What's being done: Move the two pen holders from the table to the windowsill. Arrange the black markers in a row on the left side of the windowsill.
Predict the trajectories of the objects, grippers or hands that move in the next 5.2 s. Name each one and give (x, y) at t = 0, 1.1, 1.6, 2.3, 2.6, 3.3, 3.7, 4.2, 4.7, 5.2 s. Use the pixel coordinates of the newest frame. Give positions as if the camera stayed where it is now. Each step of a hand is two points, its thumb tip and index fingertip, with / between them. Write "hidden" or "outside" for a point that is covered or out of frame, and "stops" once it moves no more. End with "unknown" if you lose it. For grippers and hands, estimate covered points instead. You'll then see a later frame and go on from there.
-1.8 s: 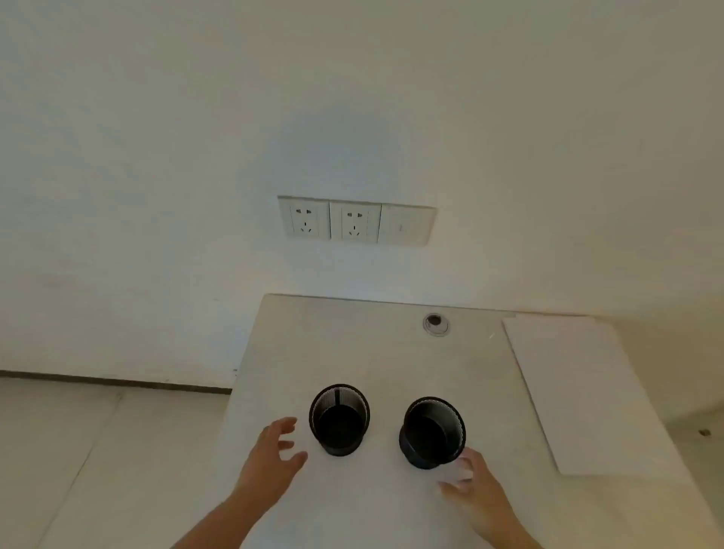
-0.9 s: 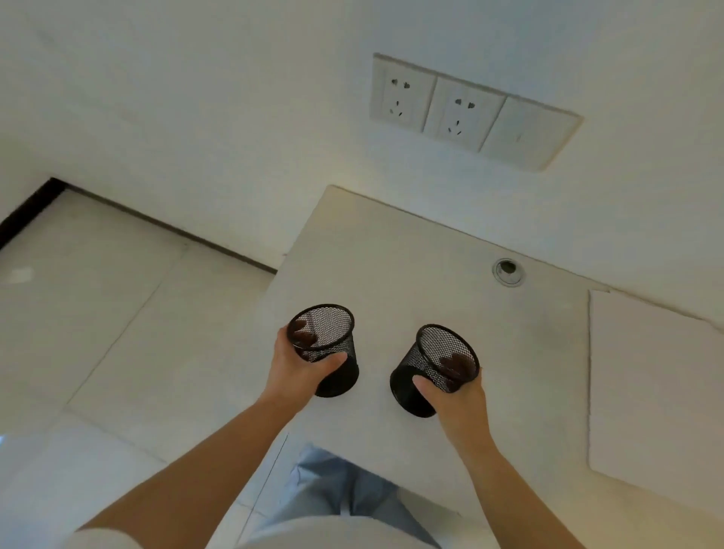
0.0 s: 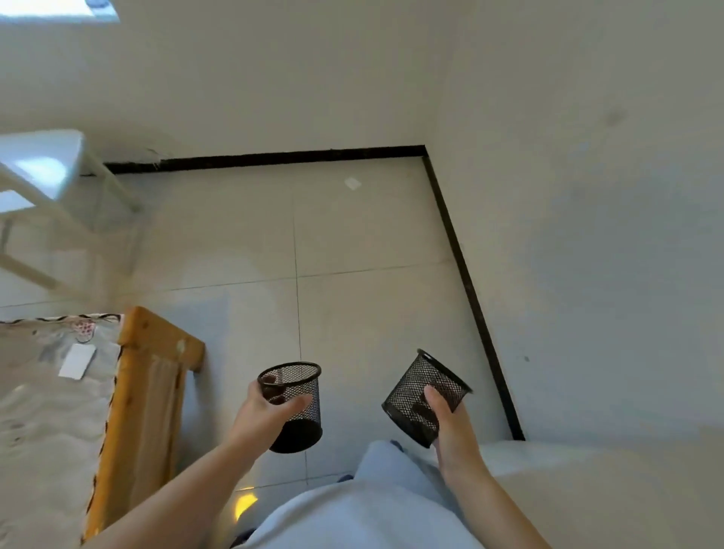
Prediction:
black mesh pen holder: (292, 406) (112, 169) (63, 109) outside outside outside outside outside outside outside
black mesh pen holder: (427, 397) (229, 142) (168, 86) (71, 17) outside outside outside outside outside outside
left hand: (311, 396)/(281, 382) (122, 155)/(95, 164) (72, 97)/(50, 105) (3, 17)/outside outside outside outside outside outside outside
right hand: (419, 393)/(417, 383) (206, 125)/(219, 128) (140, 68)/(155, 72) outside outside outside outside outside outside outside

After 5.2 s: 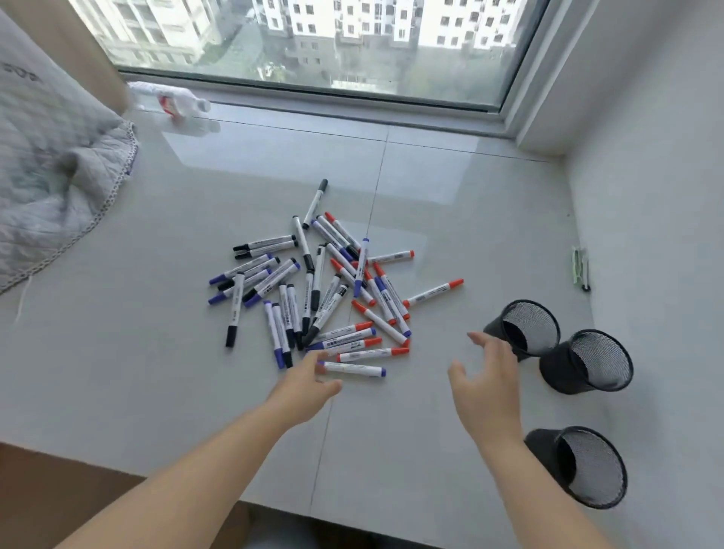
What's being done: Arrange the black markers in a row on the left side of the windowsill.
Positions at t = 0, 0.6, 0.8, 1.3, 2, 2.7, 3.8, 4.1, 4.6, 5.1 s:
bunch of black-capped markers: (235, 310) (235, 310) (237, 309) (240, 308) (293, 311) (244, 273) (105, 366) (97, 359) (99, 347) (99, 347)
bunch of black-capped markers: (325, 309) (325, 309) (325, 309) (332, 302) (346, 304) (283, 323) (119, 367) (135, 353) (143, 367) (143, 367)
bunch of black-capped markers: hidden hidden hidden hidden hidden (316, 301) (316, 301) (316, 301) (316, 301) (294, 291)
left hand: (342, 379)/(331, 353) (210, 327)/(216, 321) (234, 304)/(233, 303) (244, 305)/(238, 311) (292, 315)/(310, 305) (254, 274)/(243, 280) (106, 374)/(92, 371) (104, 364)/(87, 348) (119, 343)/(99, 319) (225, 273)/(234, 270)
right hand: (457, 364)/(467, 335) (292, 340)/(300, 329) (314, 323)/(320, 316) (324, 308)/(345, 300) (333, 315)/(339, 309) (285, 329)/(294, 333) (121, 377)/(134, 378) (138, 369)/(161, 346) (160, 345)/(184, 325) (282, 289)/(284, 285)

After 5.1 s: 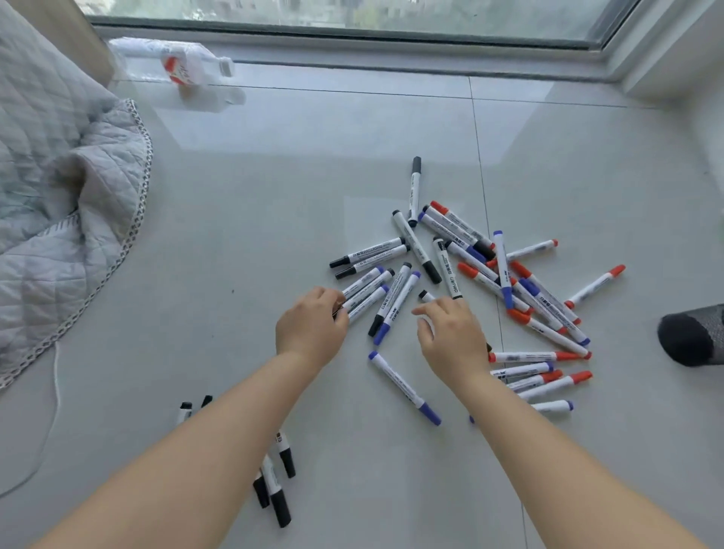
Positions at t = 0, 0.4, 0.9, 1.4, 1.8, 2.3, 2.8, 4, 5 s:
bunch of black-capped markers: (192, 411) (192, 411) (192, 411) (192, 411) (192, 411) (192, 411) (192, 411) (190, 462) (200, 465)
bunch of black-capped markers: (274, 481) (274, 481) (274, 481) (274, 481) (274, 481) (274, 481) (274, 481) (253, 452) (279, 441)
bunch of black-capped markers: (370, 258) (362, 282) (348, 265) (333, 231) (374, 246) (363, 225) (224, 296) (146, 455) (133, 477)
bunch of black-capped markers: (416, 311) (388, 303) (433, 289) (444, 315) (460, 287) (448, 270) (348, 352) (286, 421) (299, 442)
left hand: (337, 304)/(340, 296) (348, 300)/(339, 299) (338, 266)/(336, 265) (346, 220)/(336, 224) (383, 252)/(362, 238) (362, 235)/(352, 240) (238, 296)/(222, 315) (166, 462)/(142, 427) (268, 391)/(270, 355)
right hand: (423, 316)/(415, 308) (396, 293)/(381, 293) (438, 294)/(435, 286) (452, 315)/(458, 313) (463, 291)/(472, 288) (444, 277)/(456, 284) (341, 377)/(343, 376) (258, 448)/(283, 410) (384, 412)/(400, 388)

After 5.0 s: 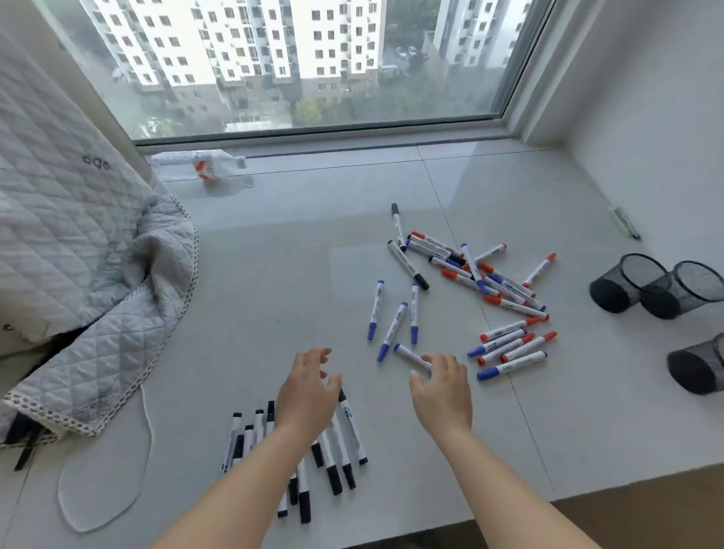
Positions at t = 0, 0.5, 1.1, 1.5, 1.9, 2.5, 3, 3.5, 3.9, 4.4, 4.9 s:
bunch of black-capped markers: (241, 445) (241, 445) (241, 445) (241, 445) (241, 445) (241, 445) (241, 445) (241, 445) (241, 445) (232, 457) (231, 457)
bunch of black-capped markers: (353, 430) (353, 430) (353, 430) (353, 430) (353, 430) (353, 430) (353, 430) (353, 430) (353, 430) (332, 420) (327, 426)
pair of black-capped markers: (404, 247) (404, 247) (407, 264) (386, 242) (397, 224) (408, 216) (371, 290) (215, 442) (204, 460) (215, 444) (209, 444)
pair of black-capped markers: hidden (450, 252) (447, 263) (450, 232) (429, 234) (457, 218) (448, 313) (366, 414) (365, 404) (339, 405) (336, 412)
left hand: (335, 368)/(329, 346) (406, 286)/(402, 280) (407, 258)/(395, 266) (386, 241)/(380, 247) (398, 227)/(387, 234) (412, 230)/(406, 233) (377, 303)/(381, 303) (221, 438)/(209, 446) (215, 466)/(195, 451) (233, 458)/(194, 445) (235, 457)/(190, 446)
right hand: (418, 369)/(424, 354) (479, 301)/(473, 295) (451, 278)/(454, 275) (450, 247)/(452, 247) (436, 242)/(441, 245) (448, 231)/(458, 238) (440, 334)/(437, 333) (364, 424)/(370, 432) (360, 418)/(374, 398) (321, 432)/(343, 398) (313, 440)/(340, 406)

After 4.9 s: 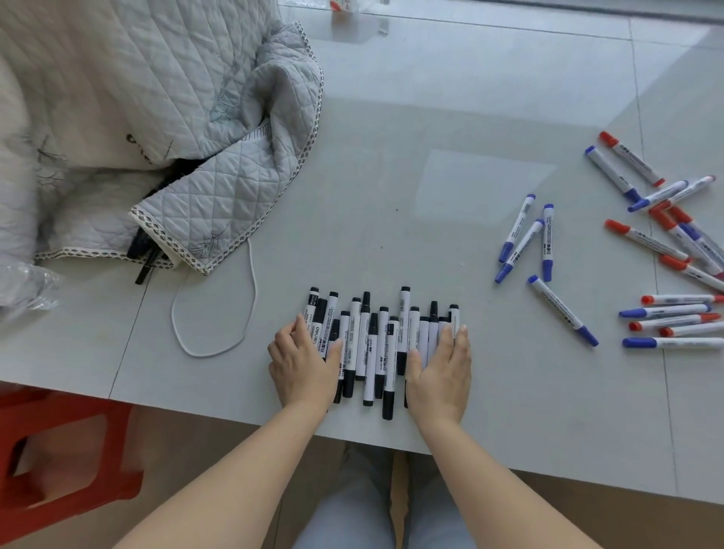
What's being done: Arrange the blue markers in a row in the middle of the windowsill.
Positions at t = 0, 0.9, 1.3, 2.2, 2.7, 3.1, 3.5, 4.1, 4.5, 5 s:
bunch of black-capped markers: (428, 337) hidden hidden hidden hidden hidden hidden (426, 352) stops
pair of black-capped markers: (313, 317) (300, 336) stops
pair of black-capped markers: (450, 328) (451, 354) stops
bunch of blue-capped markers: (526, 242) (526, 242) (528, 225) (555, 233) (583, 165) (599, 164) (559, 249) (516, 352) (516, 361) (517, 348)
bunch of blue-capped markers: (563, 310) (550, 293) (545, 298) (688, 230) (646, 192) (719, 160) (676, 266) (548, 356) (548, 362) (550, 350)
left hand: (335, 337)/(292, 313) (499, 252)/(483, 234) (526, 232)/(504, 215) (544, 230)/(545, 226) (574, 174)/(561, 183) (603, 173)/(580, 188) (573, 240)/(565, 257) (530, 350)/(507, 345) (522, 353)/(492, 339) (610, 313)/(599, 302)
right hand: (416, 347)/(452, 322) (557, 304)/(552, 290) (553, 302)/(551, 296) (677, 233)/(677, 242) (654, 194)/(647, 193) (712, 166)/(710, 167) (650, 262)/(658, 271) (545, 354)/(548, 345) (548, 355)/(551, 348) (667, 360)/(665, 347)

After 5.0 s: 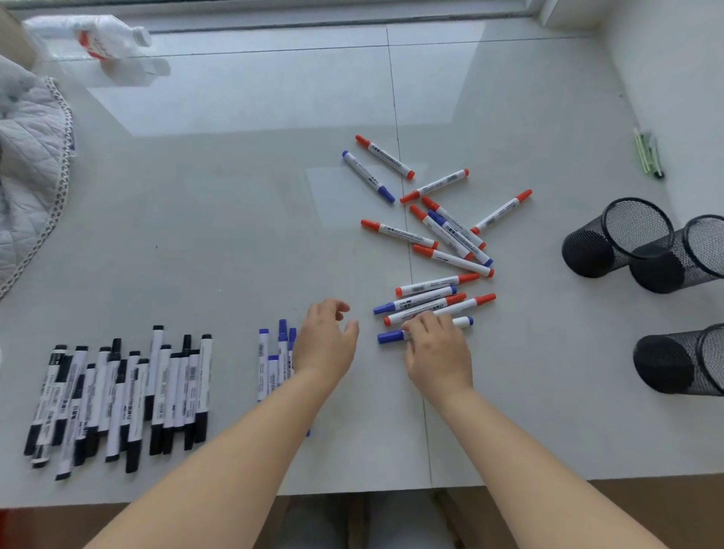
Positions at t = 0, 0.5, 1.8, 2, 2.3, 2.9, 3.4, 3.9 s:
bunch of blue-capped markers: (273, 360) (273, 360) (273, 360) (273, 360) (273, 360) (273, 360) (273, 360) (277, 376)
bunch of blue-capped markers: (292, 348) (292, 348) (292, 348) (292, 348) (292, 348) (292, 348) (292, 348) (295, 373)
pair of blue-capped markers: (415, 300) (412, 298) (345, 179) (348, 179) (354, 171) (252, 298) (243, 364) (253, 356)
pair of blue-capped markers: (424, 331) (433, 340) (449, 236) (448, 235) (458, 239) (366, 302) (327, 355) (319, 352)
left hand: (349, 314)/(345, 304) (376, 301)/(371, 300) (367, 183)/(373, 170) (370, 181)/(367, 176) (367, 163)/(353, 164) (256, 297)/(257, 305) (252, 370)/(238, 351) (277, 381)/(246, 347)
right hand: (416, 349)/(411, 337) (432, 353)/(429, 338) (453, 240)/(463, 237) (454, 239)/(463, 235) (464, 236)/(472, 233) (361, 320)/(360, 326) (315, 367)/(336, 341) (306, 374)/(333, 336)

